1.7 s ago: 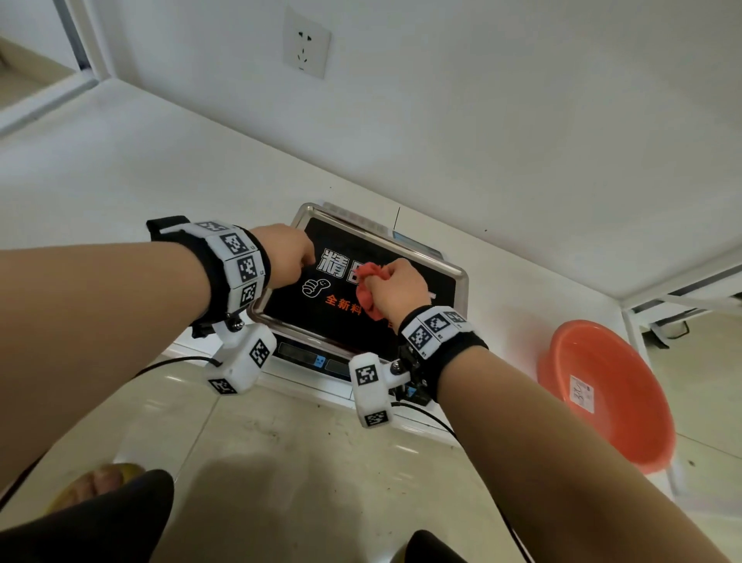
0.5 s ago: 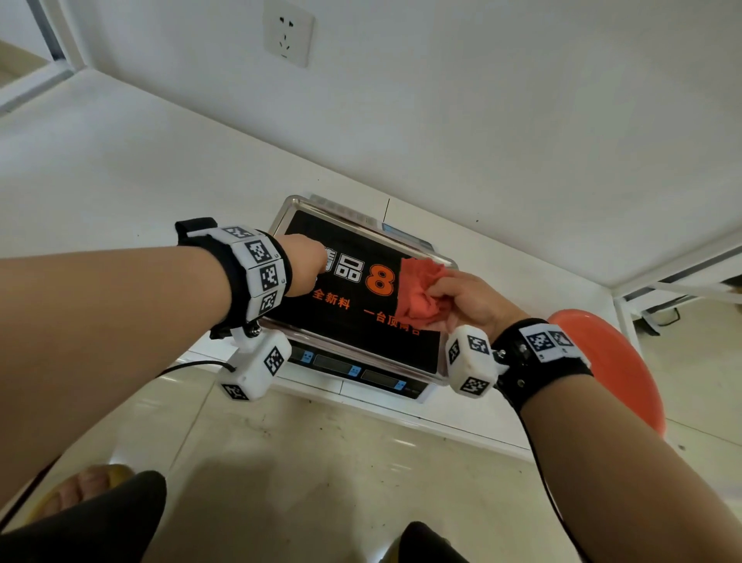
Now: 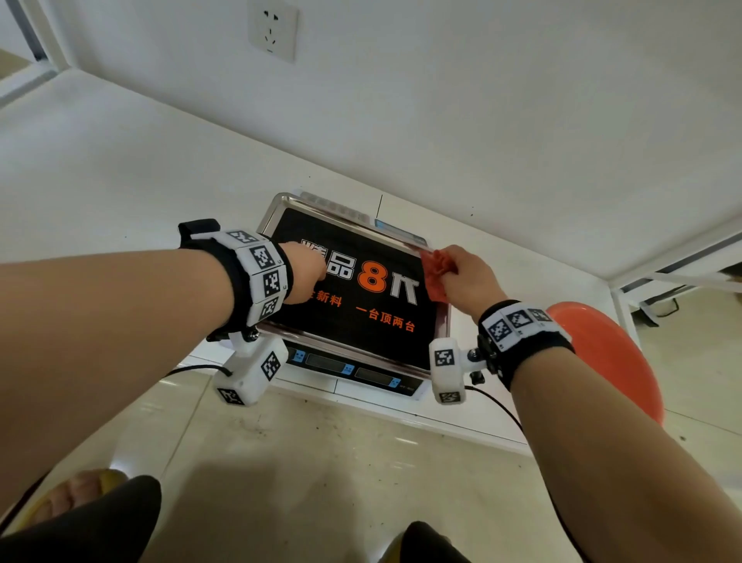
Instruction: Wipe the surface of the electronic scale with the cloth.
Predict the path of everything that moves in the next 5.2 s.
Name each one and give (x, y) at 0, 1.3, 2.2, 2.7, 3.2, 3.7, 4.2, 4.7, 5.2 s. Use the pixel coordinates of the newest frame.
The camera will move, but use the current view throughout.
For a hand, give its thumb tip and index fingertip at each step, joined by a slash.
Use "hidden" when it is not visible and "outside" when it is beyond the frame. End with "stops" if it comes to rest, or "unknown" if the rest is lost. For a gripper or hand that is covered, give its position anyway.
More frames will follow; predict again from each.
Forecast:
red cloth: (436, 274) (431, 309) (423, 353) (428, 320) (388, 279) (415, 261) (395, 247) (353, 233) (316, 221)
left hand: (306, 283)/(320, 271) (300, 292)/(311, 282) (299, 298)/(313, 283) (300, 296)/(316, 279) (294, 293)/(315, 280) (286, 289)/(313, 280) (286, 267)/(314, 259) (242, 254)/(243, 254) (243, 254)/(248, 255)
right hand: (449, 276)/(435, 270) (440, 314)/(427, 299) (427, 349)/(419, 355) (443, 313)/(432, 309) (403, 297)/(390, 274) (422, 266)/(414, 257) (410, 257)/(399, 241) (363, 239)/(357, 228) (329, 227)/(320, 215)

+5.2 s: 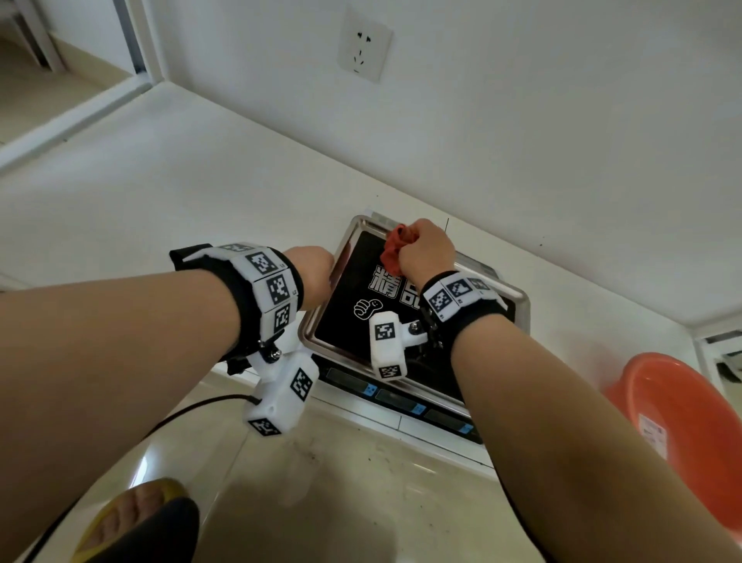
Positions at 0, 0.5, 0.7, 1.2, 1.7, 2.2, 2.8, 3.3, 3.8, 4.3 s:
red cloth: (397, 248) (338, 311) (335, 333) (433, 338) (431, 362) (455, 349) (515, 359) (499, 409) (521, 413) (530, 385)
left hand: (327, 280)/(327, 280) (316, 293)/(330, 274) (316, 291)/(333, 258) (327, 276)/(334, 266) (389, 312)/(403, 297) (400, 326)/(398, 315) (394, 328)/(401, 311) (397, 328)/(403, 314) (393, 328)/(405, 311) (390, 328)/(407, 309)
right hand: (409, 255)/(402, 243) (362, 308)/(343, 306) (358, 323)/(339, 333) (458, 329)/(439, 329) (448, 358)/(429, 360) (481, 356)/(463, 352) (520, 353)/(519, 357) (520, 413)/(503, 402) (527, 408)/(523, 411) (551, 404)/(529, 374)

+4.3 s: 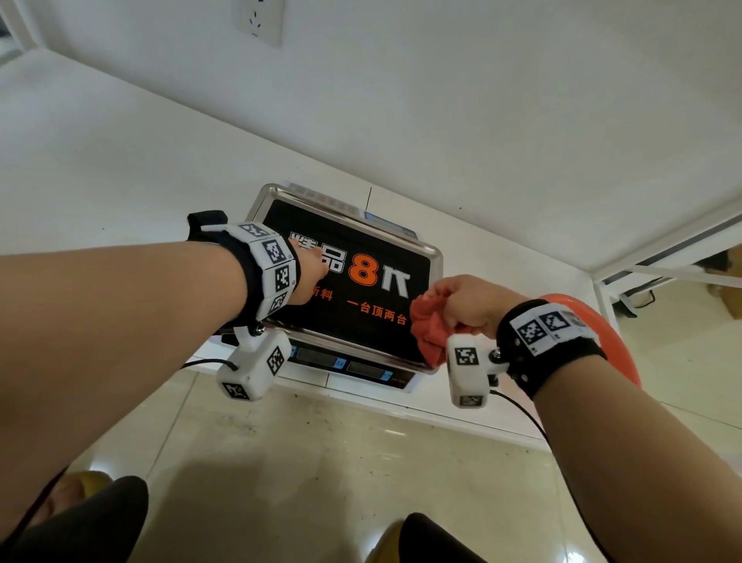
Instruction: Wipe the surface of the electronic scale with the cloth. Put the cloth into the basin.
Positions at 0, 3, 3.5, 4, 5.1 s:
red cloth: (430, 325) hidden (482, 362) (470, 360) (573, 385)

